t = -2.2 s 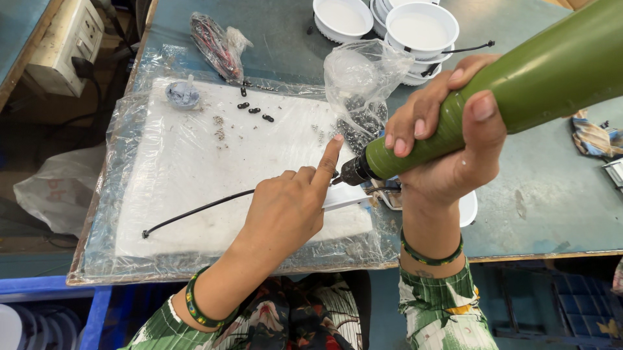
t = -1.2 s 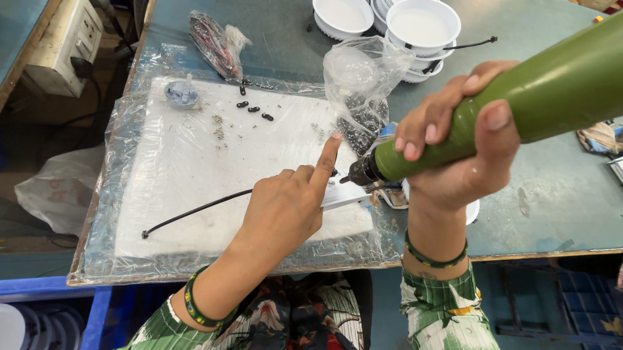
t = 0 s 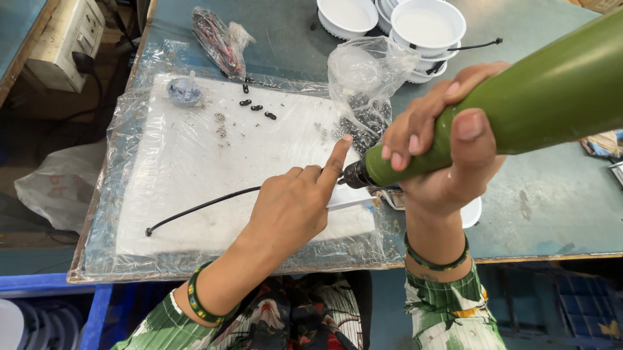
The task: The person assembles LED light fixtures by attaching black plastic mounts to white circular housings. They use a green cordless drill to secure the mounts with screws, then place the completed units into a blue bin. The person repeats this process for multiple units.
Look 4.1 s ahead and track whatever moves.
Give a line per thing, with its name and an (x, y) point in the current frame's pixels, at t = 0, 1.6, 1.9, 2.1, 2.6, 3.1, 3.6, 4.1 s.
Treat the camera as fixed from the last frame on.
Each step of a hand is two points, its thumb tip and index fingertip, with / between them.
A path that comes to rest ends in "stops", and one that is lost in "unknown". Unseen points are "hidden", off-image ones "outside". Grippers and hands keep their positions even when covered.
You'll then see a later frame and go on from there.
green electric screwdriver: (506, 107) (474, 86) (431, 59) hidden hidden hidden hidden hidden
white round light fixture with diffuser: (338, 194) (276, 241) (177, 212) outside outside (120, 324) (100, 328) hidden
left hand: (313, 195)/(342, 137) (231, 253)/(239, 216) (103, 220)/(90, 198) outside outside (83, 320)/(53, 327) (112, 321)/outside (120, 319)/(73, 327)
right hand: (474, 118)/(453, 103) (448, 94)/(453, 76) (416, 77)/(415, 52) (356, 104)/(356, 84) (301, 158)/(300, 146) (340, 243)/(333, 236) (292, 247)/(290, 247) (306, 229)/(300, 231)

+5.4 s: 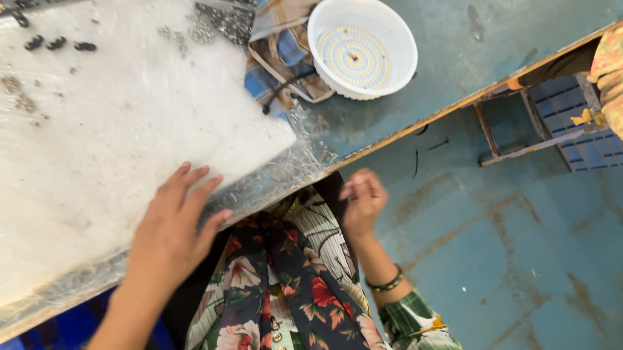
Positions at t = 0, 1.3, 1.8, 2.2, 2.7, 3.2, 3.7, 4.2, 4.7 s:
white round LED housing with cable: (362, 49) (209, 155) (155, 162) (164, 175) (158, 169) (141, 166) (137, 161) (146, 168) (152, 168)
left hand: (229, 210)/(217, 173) (199, 220)/(197, 197) (120, 209)/(80, 174) (169, 185)/(135, 145) (160, 149)/(148, 146) (150, 148)/(140, 149) (150, 150)/(140, 151) (138, 153)/(143, 141) (157, 148)/(158, 147)
right hand: (360, 175)/(354, 178) (261, 194)/(270, 180) (254, 154)/(211, 204) (250, 171)/(211, 203) (246, 168)/(256, 129) (182, 227)/(172, 144) (185, 218)/(163, 158) (199, 188)/(198, 140) (223, 152)/(227, 118)

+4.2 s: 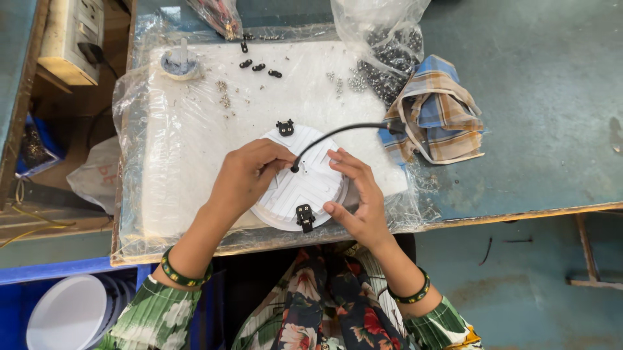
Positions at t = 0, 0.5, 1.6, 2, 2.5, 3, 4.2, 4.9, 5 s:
small black plastic cable clamp: (258, 67) (258, 67) (258, 67) (258, 67) (267, 61) (276, 56) (299, 168) stops
left hand: (284, 162)/(292, 154) (296, 162)/(296, 161) (301, 174)/(296, 163) (282, 143)/(294, 136) (264, 55)/(267, 49) (290, 63)/(291, 51) (296, 169)/(297, 163) (292, 174)/(294, 171) (291, 174)/(295, 172)
right hand: (323, 206)/(331, 166) (348, 183)/(356, 156) (336, 200)/(343, 170) (314, 197)/(319, 162) (325, 181)/(324, 158) (327, 177)/(325, 156) (334, 177)/(329, 163) (330, 163)/(331, 156) (330, 163)/(331, 158)

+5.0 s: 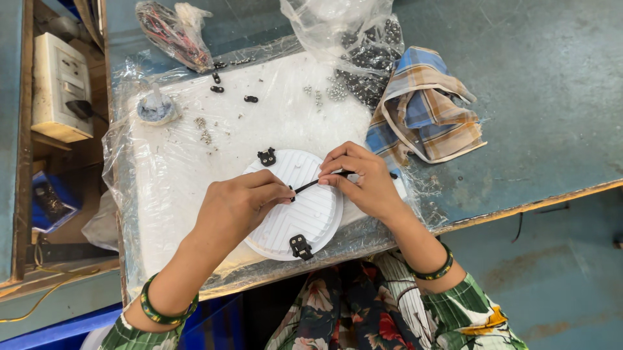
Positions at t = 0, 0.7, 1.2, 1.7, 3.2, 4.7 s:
green electric screwdriver: hidden hidden hidden hidden outside (309, 57)
left hand: (283, 199)/(286, 197) (281, 199)/(286, 196) (284, 192)/(289, 192) (285, 198)/(289, 190) (300, 198)/(286, 170) (301, 200)/(285, 173)
right hand: (322, 181)/(322, 175) (348, 166)/(354, 165) (331, 246)/(330, 240) (334, 224)/(337, 213) outside (373, 6)/(285, 96)

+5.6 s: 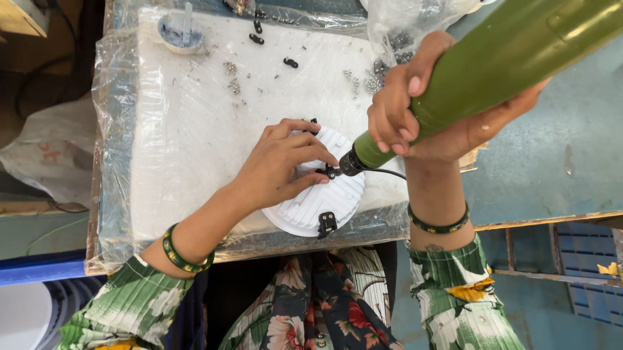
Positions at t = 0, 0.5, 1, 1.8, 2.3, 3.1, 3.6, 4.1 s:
green electric screwdriver: (472, 78) (464, 87) (459, 102) (439, 107) (439, 116) (430, 111) (416, 110) (414, 124)
left hand: (325, 185)/(331, 166) (326, 183)/(332, 171) (338, 181)/(330, 166) (326, 179)/(333, 172) (324, 179)/(332, 172) (330, 179)/(334, 172) (331, 174)/(333, 167) (335, 164)/(335, 159)
right hand: (570, 70)/(426, 96) (566, 91)/(426, 95) (425, 120)/(420, 97) (434, 128)/(418, 97) (418, 122)/(420, 96) (419, 114)/(423, 90) (432, 103)/(415, 90) (509, 107)/(452, 112)

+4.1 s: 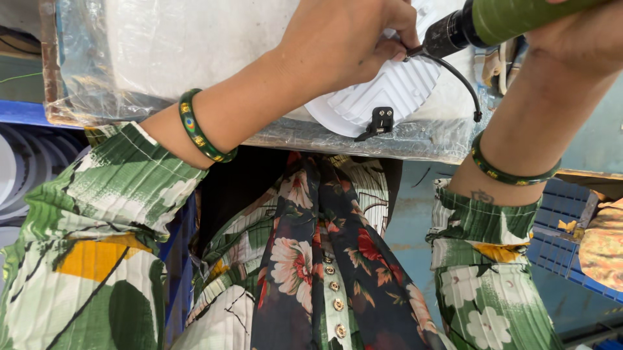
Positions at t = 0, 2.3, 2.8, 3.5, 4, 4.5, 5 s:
green electric screwdriver: (516, 15) hidden hidden (573, 41) (616, 4) outside (613, 17)
white round LED housing with cable: (372, 76) hidden hidden (372, 62) stops

